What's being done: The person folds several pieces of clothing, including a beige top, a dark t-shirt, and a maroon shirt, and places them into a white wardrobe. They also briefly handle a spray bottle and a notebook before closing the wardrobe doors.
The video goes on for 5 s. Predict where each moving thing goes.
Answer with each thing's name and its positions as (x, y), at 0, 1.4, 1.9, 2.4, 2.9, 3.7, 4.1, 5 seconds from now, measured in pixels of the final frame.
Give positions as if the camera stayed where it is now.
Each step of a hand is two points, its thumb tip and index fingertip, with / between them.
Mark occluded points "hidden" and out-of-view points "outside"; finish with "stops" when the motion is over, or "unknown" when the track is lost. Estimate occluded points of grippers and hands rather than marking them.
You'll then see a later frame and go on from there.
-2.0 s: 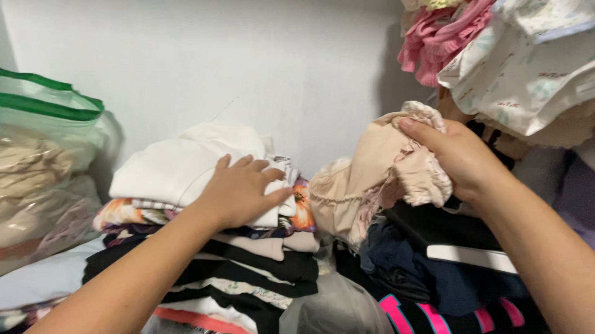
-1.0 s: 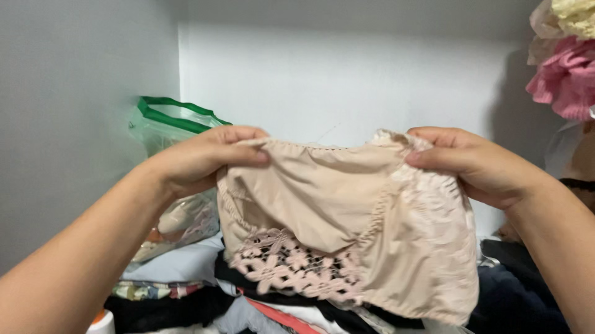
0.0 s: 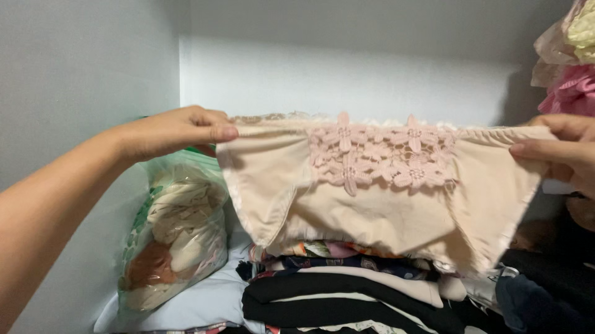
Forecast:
beige lace underwear: (377, 190) (369, 197) (362, 210) (385, 209) stops
translucent plastic bag of clothes: outside outside outside outside outside outside outside (522, 246)
left hand: (238, 141)/(229, 153) (342, 155)/(339, 146) (366, 211)/(352, 190) (376, 210)/(380, 193) (442, 325)/(431, 314) outside/(426, 325) outside/(450, 329) outside
right hand: (514, 146)/(518, 151) (385, 158)/(386, 150) (376, 211)/(376, 202) outside/(500, 302) outside outside outside (552, 184)/(543, 171)

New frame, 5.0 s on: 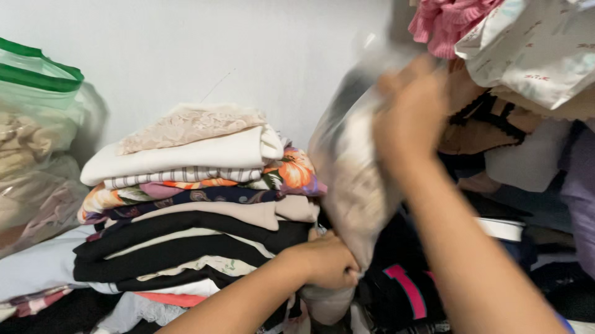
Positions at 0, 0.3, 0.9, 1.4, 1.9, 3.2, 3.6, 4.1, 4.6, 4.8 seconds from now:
translucent plastic bag of clothes: (363, 162) (324, 165) (340, 170) (339, 185) (330, 185) (439, 183) stops
green zip bag of garments: (37, 148) (37, 148) (37, 148) (37, 148) (37, 148) (30, 183) (51, 111) stops
bunch of clothes on hangers with white printed garment: (525, 51) (525, 51) (525, 51) (525, 51) (525, 51) (525, 51) (525, 51) outside outside outside
left hand: (351, 284)/(356, 279) (338, 266)/(343, 250) (352, 241)/(350, 238) (313, 201)/(333, 171) (316, 209)/(333, 175) outside (231, 36)/outside outside outside outside
right hand: (393, 103)/(385, 90) (339, 179)/(334, 157) (412, 180)/(412, 171) (407, 177)/(399, 161) (397, 174)/(398, 175) (49, 35)/(41, 6) (266, 81)/(266, 42) outside outside outside

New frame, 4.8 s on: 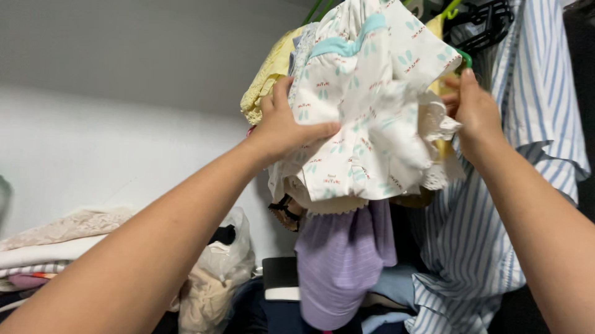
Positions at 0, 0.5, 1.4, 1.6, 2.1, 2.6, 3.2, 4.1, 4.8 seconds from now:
bunch of clothes on hangers with white printed garment: (358, 125) (335, 128) (279, 114) (262, 117) (86, 65) outside outside outside outside
yellow polka-dot garment on hanger: hidden (429, 114) (417, 123) (400, 118) (245, 61) (23, 18) (5, 45) outside outside
left hand: (333, 129)/(285, 77) (327, 118)/(285, 94) (273, 93)/(215, 38) (252, 98)/(196, 38) (58, 23)/outside outside outside outside outside
right hand: (460, 75)/(443, 84) (397, 101)/(393, 96) (412, 121)/(452, 117) (376, 128)/(376, 120) (180, 67)/(180, 62) outside outside outside outside

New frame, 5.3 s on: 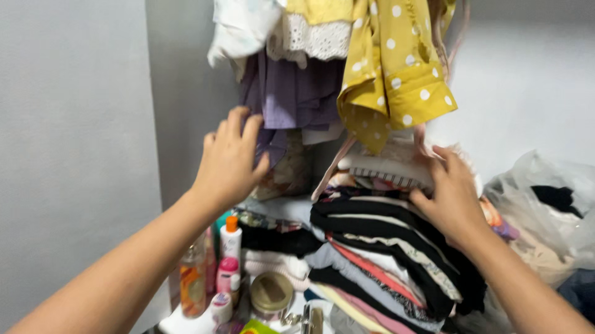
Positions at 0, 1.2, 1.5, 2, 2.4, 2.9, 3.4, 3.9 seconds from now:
slim clear cosmetic tube: hidden (246, 307) (258, 254) (244, 256) (237, 252) (236, 254) (221, 259) (221, 259)
gold and silver cosmetic tubes: (312, 320) (312, 320) (312, 320) (307, 318) (303, 317) (300, 279) (234, 276) (229, 276)
left hand: (266, 157)/(259, 119) (213, 304)/(220, 288) (222, 291)/(228, 277) (233, 284)/(236, 277) (228, 285)/(232, 281) (227, 290)/(228, 276) (199, 269)/(206, 253) (181, 285)/(198, 255)
right hand: (413, 191)/(426, 152) (240, 292)/(259, 277) (250, 262)/(267, 260) (251, 270)/(255, 254) (303, 325)/(319, 308) (299, 293)/(307, 286) (237, 279)/(245, 275) (237, 268)/(255, 256)

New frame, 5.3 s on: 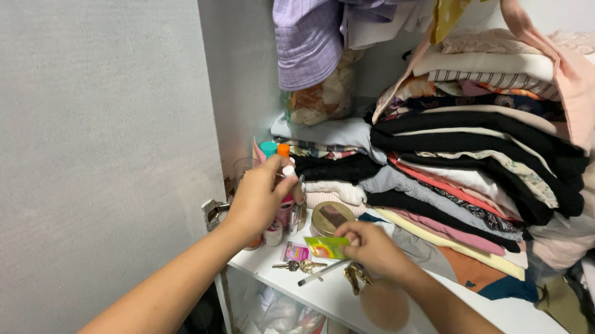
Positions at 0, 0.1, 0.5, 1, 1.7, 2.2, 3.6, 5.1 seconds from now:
small tube with white cap: (294, 184) (294, 180) (268, 144) (234, 125) (271, 174) hidden hidden hidden
green sachet: (327, 247) (349, 233) (322, 164) (278, 119) hidden hidden hidden hidden
bunch of keys: (299, 266) (299, 266) (299, 266) (299, 266) (299, 266) (304, 258) (335, 218) (335, 218)
gold watch: (356, 276) (356, 276) (356, 276) (356, 276) (356, 276) hidden (368, 262) (507, 318)
clear pen with dark cap: (322, 273) (322, 273) (322, 273) (322, 273) (322, 273) (322, 273) (349, 255) hidden
left hand: (298, 176)/(293, 170) (295, 172)/(291, 164) (271, 146)/(271, 132) (233, 128)/(239, 116) (276, 176)/(272, 171) (295, 222)/(293, 217) (328, 275)/(319, 267) (366, 244)/(366, 242)
right hand: (344, 250)/(337, 235) (353, 227)/(348, 216) (331, 148)/(335, 144) (295, 111)/(294, 104) (301, 182)/(308, 181) (312, 264)/(314, 259) (364, 274)/(363, 261) (496, 332)/(489, 316)

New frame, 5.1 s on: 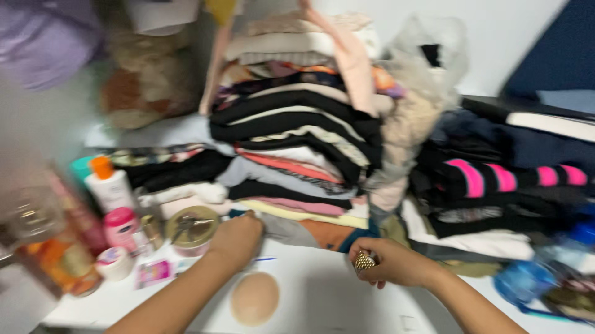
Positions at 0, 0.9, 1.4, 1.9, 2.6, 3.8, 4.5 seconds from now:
gold watch: (364, 263) outside outside outside outside hidden hidden
silver metal watch: hidden (434, 261) (422, 262) (399, 259) (397, 266) (329, 251) (238, 264)
blue and white pen: (258, 260) (258, 260) (258, 260) (258, 260) (258, 260) (258, 260) (214, 267)
crumpled white paper: hidden hidden hidden outside outside (251, 209) hidden
left hand: (248, 238)/(249, 235) (426, 270)/(424, 257) (413, 270)/(415, 258) (382, 267)/(386, 255) (377, 270)/(378, 260) (273, 211)/(268, 211) (160, 279)/(169, 273)
right hand: (360, 278)/(354, 266) outside (578, 333)/outside outside outside (326, 237)/(315, 240) (230, 273)/(236, 260)

